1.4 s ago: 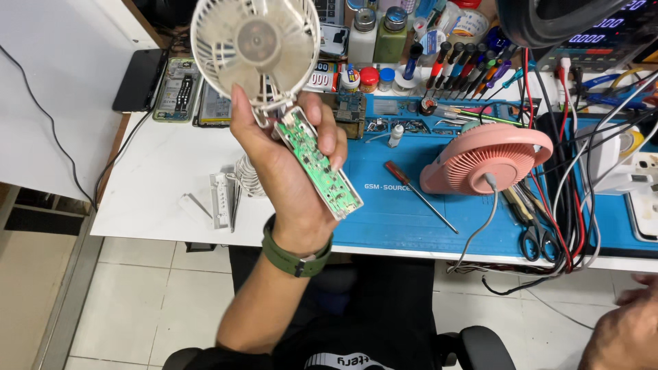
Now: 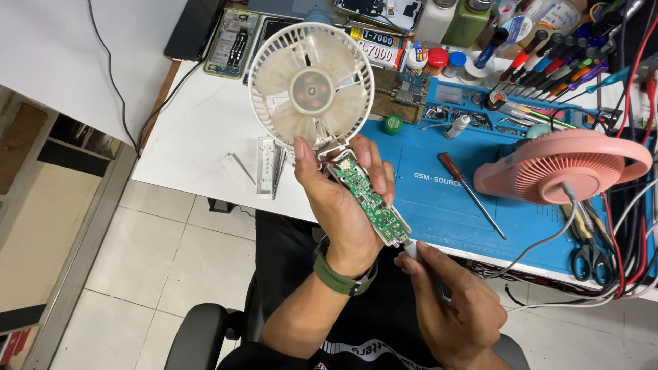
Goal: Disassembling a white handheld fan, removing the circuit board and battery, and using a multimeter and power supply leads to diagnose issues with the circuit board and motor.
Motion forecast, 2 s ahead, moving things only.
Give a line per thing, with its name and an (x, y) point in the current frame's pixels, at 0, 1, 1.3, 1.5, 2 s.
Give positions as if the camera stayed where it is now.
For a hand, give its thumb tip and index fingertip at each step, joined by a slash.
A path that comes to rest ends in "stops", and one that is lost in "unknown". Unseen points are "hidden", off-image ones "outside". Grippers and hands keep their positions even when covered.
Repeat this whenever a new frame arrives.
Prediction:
white handheld fan with exposed circuit board: (327, 132) (361, 140) (356, 152) (362, 159) (407, 175)
gray USB charging cable: (422, 261) (416, 264) (412, 268) (416, 289) (426, 308)
left hand: (297, 146)/(369, 176) (332, 162)/(386, 178) (327, 176)/(387, 195) (335, 178)/(387, 205) (385, 185)/(421, 212)
right hand: (406, 266)/(431, 256) (422, 270)/(407, 273) (415, 274)/(405, 269) (423, 280)/(427, 244) (415, 283)/(412, 254)

